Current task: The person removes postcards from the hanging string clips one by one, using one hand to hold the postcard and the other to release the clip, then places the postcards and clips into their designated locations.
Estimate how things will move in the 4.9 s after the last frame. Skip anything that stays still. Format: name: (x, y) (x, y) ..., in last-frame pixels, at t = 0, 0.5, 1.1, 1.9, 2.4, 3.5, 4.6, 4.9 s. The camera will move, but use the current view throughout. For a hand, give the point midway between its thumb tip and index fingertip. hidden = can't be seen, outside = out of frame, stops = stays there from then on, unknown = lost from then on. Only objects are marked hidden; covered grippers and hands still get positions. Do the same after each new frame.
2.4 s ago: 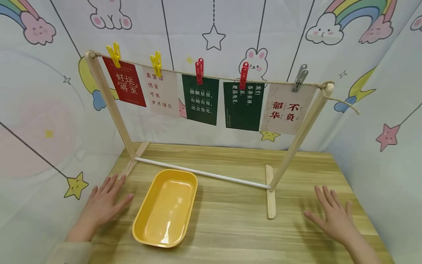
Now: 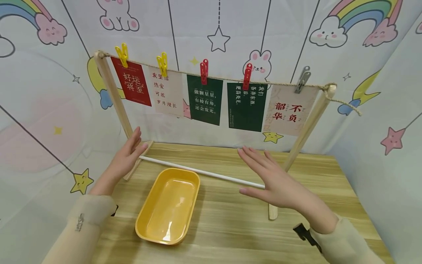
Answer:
left hand: (142, 136) (140, 128) (137, 116) unknown
right hand: (235, 169) (218, 156) (196, 139) (173, 122) (158, 117) (141, 114) (144, 118) (141, 116)

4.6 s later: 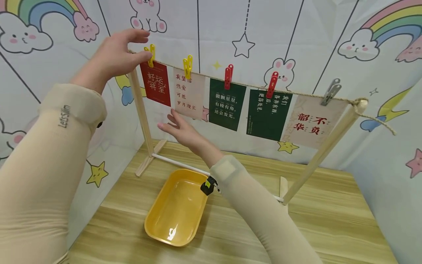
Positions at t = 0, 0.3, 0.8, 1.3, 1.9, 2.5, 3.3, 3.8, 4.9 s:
red postcard: (156, 83) (156, 83) (156, 83) (156, 83) (156, 84) (153, 85) (151, 87) (152, 87) (156, 98)
yellow clothespin: (150, 56) (150, 56) (151, 56) (151, 56) (149, 57) (146, 59) (147, 58) (146, 54) (141, 50)
left hand: (146, 44) (148, 45) (152, 45) (153, 48) (149, 50) (145, 52) (143, 52) (142, 49) (136, 44)
right hand: (164, 117) (161, 115) (165, 109) (164, 108) (162, 109) (160, 109) (157, 110) (161, 110) (164, 120)

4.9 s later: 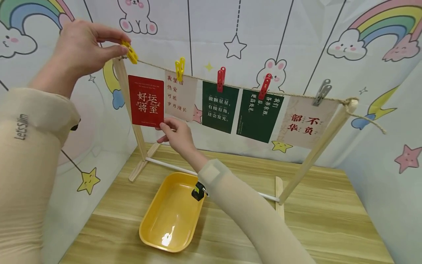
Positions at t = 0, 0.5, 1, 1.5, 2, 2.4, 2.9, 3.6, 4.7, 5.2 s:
red postcard: (147, 102) (156, 116) (173, 128) (195, 141) (213, 158) (225, 163) (235, 172) (237, 187) (230, 205) (228, 212)
yellow clothespin: (130, 52) (135, 70) (144, 86) (152, 111) (164, 143) (172, 162) (174, 179) (178, 194) hidden hidden
left hand: (124, 46) (130, 66) (141, 82) (152, 109) (165, 140) (172, 157) (176, 175) (179, 188) (176, 192) (175, 191)
right hand: (157, 124) (167, 136) (182, 148) (202, 161) (218, 176) (229, 182) (239, 191) (241, 204) (235, 219) (234, 226)

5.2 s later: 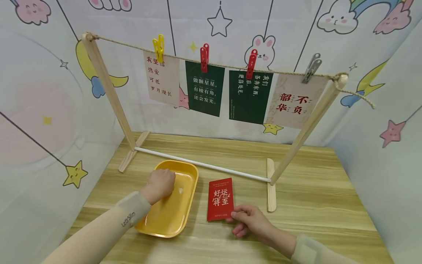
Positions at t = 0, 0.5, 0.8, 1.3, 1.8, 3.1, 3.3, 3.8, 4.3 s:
red postcard: (220, 199) (224, 204) (224, 205) (224, 206) (222, 207) stops
left hand: (165, 182) (166, 182) (167, 183) (166, 183) (166, 183) (166, 123) (167, 117) (163, 93) (154, 66)
right hand: (227, 213) (230, 218) (232, 219) (233, 222) (234, 217) (223, 181) (222, 177) (214, 163) (200, 148)

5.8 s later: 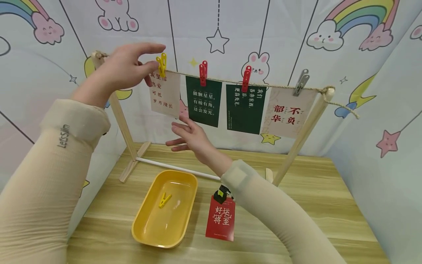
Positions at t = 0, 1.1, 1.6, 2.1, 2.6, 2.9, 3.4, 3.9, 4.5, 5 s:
pale pink postcard with four lines of red text: (164, 94) (163, 96) (163, 97) (163, 100) (163, 104) (166, 117) (178, 139) (199, 151) (218, 166) (226, 177)
yellow clothespin: (162, 65) (161, 67) (160, 67) (159, 63) (155, 51) (156, 58) (157, 87) (164, 116) (171, 156) (176, 178)
left hand: (160, 57) (161, 60) (160, 61) (158, 57) (153, 47) (154, 52) (158, 83) (166, 113) (173, 152) (178, 173)
right hand: (173, 121) (169, 120) (169, 121) (170, 124) (172, 129) (175, 136) (186, 157) (205, 170) (223, 183) (230, 194)

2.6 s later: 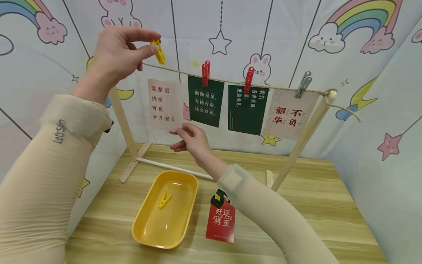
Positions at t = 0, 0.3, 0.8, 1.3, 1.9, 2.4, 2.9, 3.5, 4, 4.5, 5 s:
pale pink postcard with four lines of red text: (166, 105) (168, 118) (180, 139) (200, 152) (219, 167) (226, 178) (228, 189) (226, 192) (226, 193) (225, 206) (222, 210)
yellow clothespin: (158, 51) (159, 58) (159, 87) (166, 117) (173, 156) (177, 179) (178, 195) (176, 203) stops
left hand: (156, 47) (157, 53) (161, 83) (168, 113) (174, 152) (179, 174) (180, 189) (177, 196) (174, 193) stops
right hand: (173, 130) (176, 137) (187, 158) (206, 171) (224, 184) (231, 195) (233, 206) (231, 209) (231, 210) (229, 220) (228, 228)

